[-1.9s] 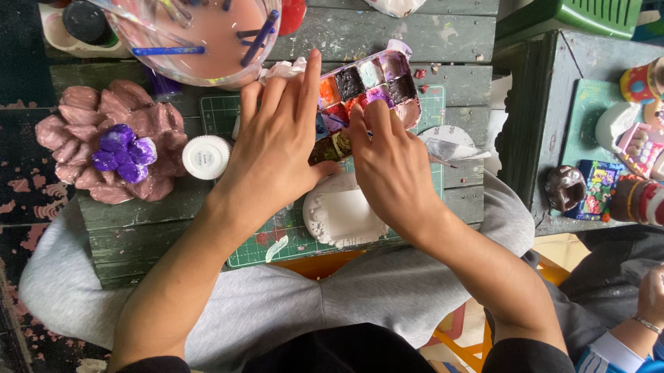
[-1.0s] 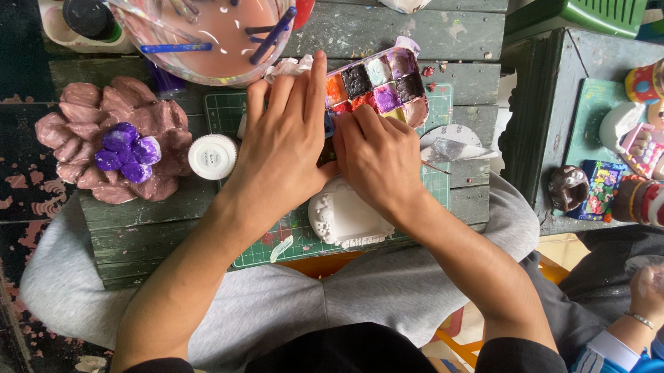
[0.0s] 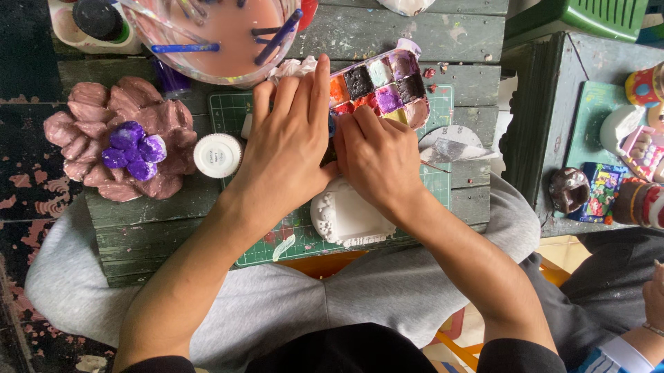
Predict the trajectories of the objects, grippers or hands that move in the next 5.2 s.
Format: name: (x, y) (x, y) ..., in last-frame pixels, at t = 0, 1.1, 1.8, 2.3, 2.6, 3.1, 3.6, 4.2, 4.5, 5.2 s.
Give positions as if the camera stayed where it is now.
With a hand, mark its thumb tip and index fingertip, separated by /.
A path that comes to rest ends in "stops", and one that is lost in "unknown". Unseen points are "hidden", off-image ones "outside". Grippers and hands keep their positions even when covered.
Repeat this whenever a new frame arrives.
thin blue paintbrush: (423, 164) (428, 158) (415, 161) (418, 159) (381, 117) (367, 120) (359, 119) (378, 104) (384, 92) (393, 114)
left hand: (335, 158)/(319, 57) (339, 152)/(315, 50) (328, 148)/(304, 49) (329, 147)/(304, 45) (335, 159)/(301, 44) (332, 154)/(296, 40) (323, 152)/(288, 36) (327, 150)/(286, 24) (326, 148)/(283, 20) (324, 146)/(280, 16)
right hand: (341, 131)/(347, 132) (341, 121)/(346, 125) (335, 120)/(338, 120) (336, 115)/(342, 119) (343, 117)/(347, 100) (328, 121)/(327, 102) (324, 122)/(324, 98) (338, 104)/(339, 85) (347, 88)/(346, 74) (352, 116)/(347, 96)

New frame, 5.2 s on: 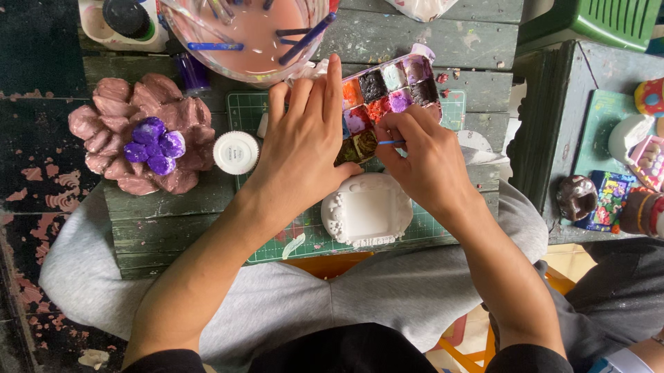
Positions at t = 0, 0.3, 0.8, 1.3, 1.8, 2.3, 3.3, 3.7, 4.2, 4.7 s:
thin blue paintbrush: (425, 145) (439, 145) (422, 112) (432, 88) (430, 85) (445, 100) (428, 101) (431, 93) (441, 90) (431, 92)
left hand: (358, 171)/(332, 60) (360, 169)/(334, 55) (359, 166)/(334, 50) (359, 165)/(334, 51) (361, 166)/(338, 53) (372, 162)/(352, 47) (372, 154)/(357, 41) (376, 153)/(361, 40) (384, 148)/(367, 32) (382, 151)/(366, 36)
right hand: (385, 144)/(383, 127) (387, 133)/(389, 122) (383, 129)/(356, 107) (378, 120)/(370, 112) (387, 109)/(388, 97) (412, 117)/(409, 97) (391, 113)/(394, 106) (398, 107)/(399, 96) (408, 102)/(402, 78) (400, 104)/(396, 86)

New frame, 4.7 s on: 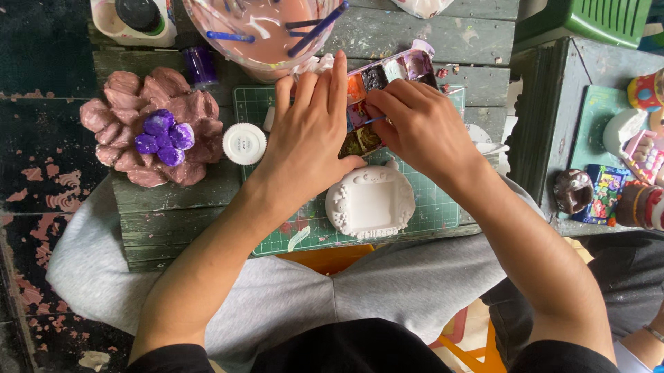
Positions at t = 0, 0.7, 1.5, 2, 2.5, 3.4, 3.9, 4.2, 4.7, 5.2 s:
thin blue paintbrush: (407, 108) (420, 104) (423, 95) (427, 96) (443, 93) (476, 94) (523, 72) (543, 63) (458, 90) (457, 88)
left hand: (362, 164)/(338, 56) (365, 161)/(344, 50) (372, 154)/(354, 44) (379, 152)/(362, 40) (384, 151)/(370, 39) (388, 150)/(381, 38) (385, 153)/(378, 37) (385, 156)/(376, 38) (384, 153)/(374, 35) (382, 153)/(365, 38)
right hand: (378, 119)/(372, 102) (380, 118)/(373, 98) (389, 115)/(383, 96) (391, 112)/(390, 95) (401, 113)/(397, 93) (433, 89)/(436, 82) (483, 61)/(490, 56) (498, 53)/(506, 50) (424, 118)/(404, 98) (421, 116)/(399, 98)

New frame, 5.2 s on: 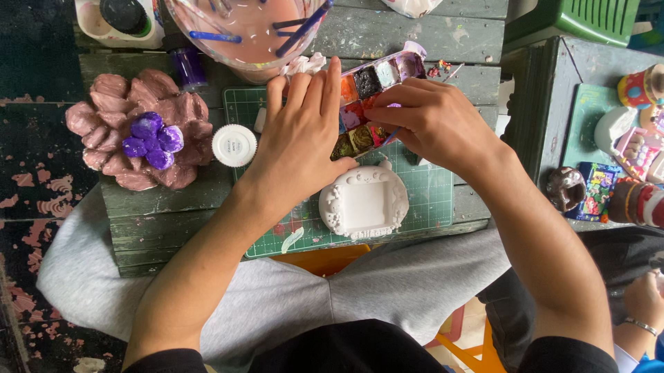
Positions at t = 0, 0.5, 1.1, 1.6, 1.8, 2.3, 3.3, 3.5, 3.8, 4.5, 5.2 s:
thin blue paintbrush: (425, 104) (419, 108) (422, 114) (416, 117) (416, 117) (411, 113) (410, 115) (412, 114) (410, 111) (402, 109) (406, 105)
right hand: (393, 130)/(371, 114) (393, 132)/(370, 114) (393, 139)/(371, 123) (388, 138)/(370, 121) (389, 138)/(369, 119) (391, 134)/(367, 115) (380, 123)/(370, 108) (385, 130)/(372, 113) (383, 128)/(370, 111) (378, 120)/(370, 100) (378, 105)/(370, 91)

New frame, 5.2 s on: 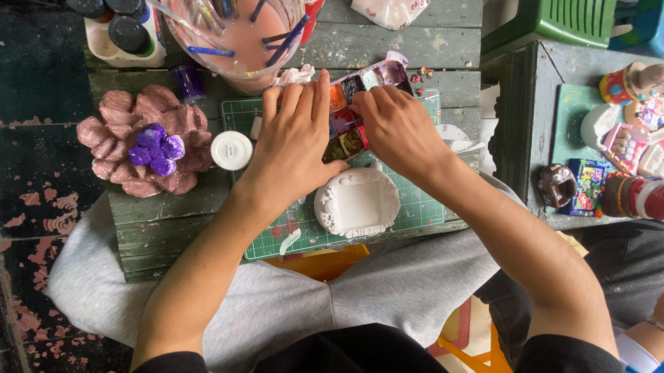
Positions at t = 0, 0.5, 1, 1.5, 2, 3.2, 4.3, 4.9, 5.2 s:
thin blue paintbrush: (394, 116) (405, 113) (399, 115) (409, 113) (420, 118) (398, 119) (413, 122) (407, 114) (424, 111)
right hand: (369, 116)/(361, 104) (377, 114)/(369, 104) (356, 117)/(361, 114) (374, 113)/(374, 108) (370, 118)/(376, 110) (357, 114)/(364, 109) (363, 112)/(366, 105) (370, 119)/(372, 103) (388, 110)/(392, 92)

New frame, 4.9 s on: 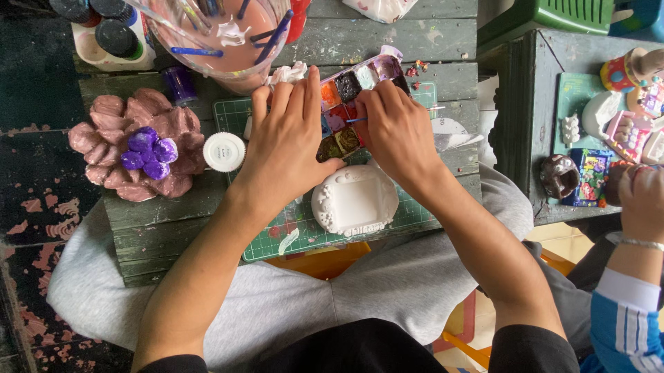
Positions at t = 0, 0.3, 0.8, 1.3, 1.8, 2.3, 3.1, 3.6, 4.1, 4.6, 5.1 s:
thin blue paintbrush: (396, 114) (412, 111) (412, 114) (399, 109) (409, 110) (478, 90) (404, 74) (395, 92) (408, 96) (409, 84) (315, 142)
round white plaster frame: (355, 200) (355, 200) (355, 200) (355, 200) (355, 200) (355, 200) (336, 197) (316, 211) (225, 238) (210, 236) (202, 229)
folded gray sandpaper disc: (450, 134) (450, 134) (450, 134) (450, 134) (450, 134) (450, 134) (450, 134) (450, 134) (391, 135) (403, 131) (406, 139)
left hand: (340, 163)/(312, 70) (339, 163)/(310, 69) (336, 166)/(305, 69) (331, 167)/(297, 71) (326, 170)/(301, 71) (315, 168)/(302, 68) (346, 243)/(363, 163) (325, 251)/(337, 169) (237, 272)/(227, 196) (218, 278)/(221, 205) (207, 272)/(210, 199)
right hand: (361, 120)/(363, 105) (379, 111)/(381, 94) (366, 117)/(358, 101) (358, 121)/(353, 99) (371, 115)/(365, 101) (505, 62)/(454, 50) (394, 93)/(388, 76) (374, 126)/(381, 100) (381, 142)/(397, 110) (382, 132)/(396, 96) (316, 178)/(306, 149)

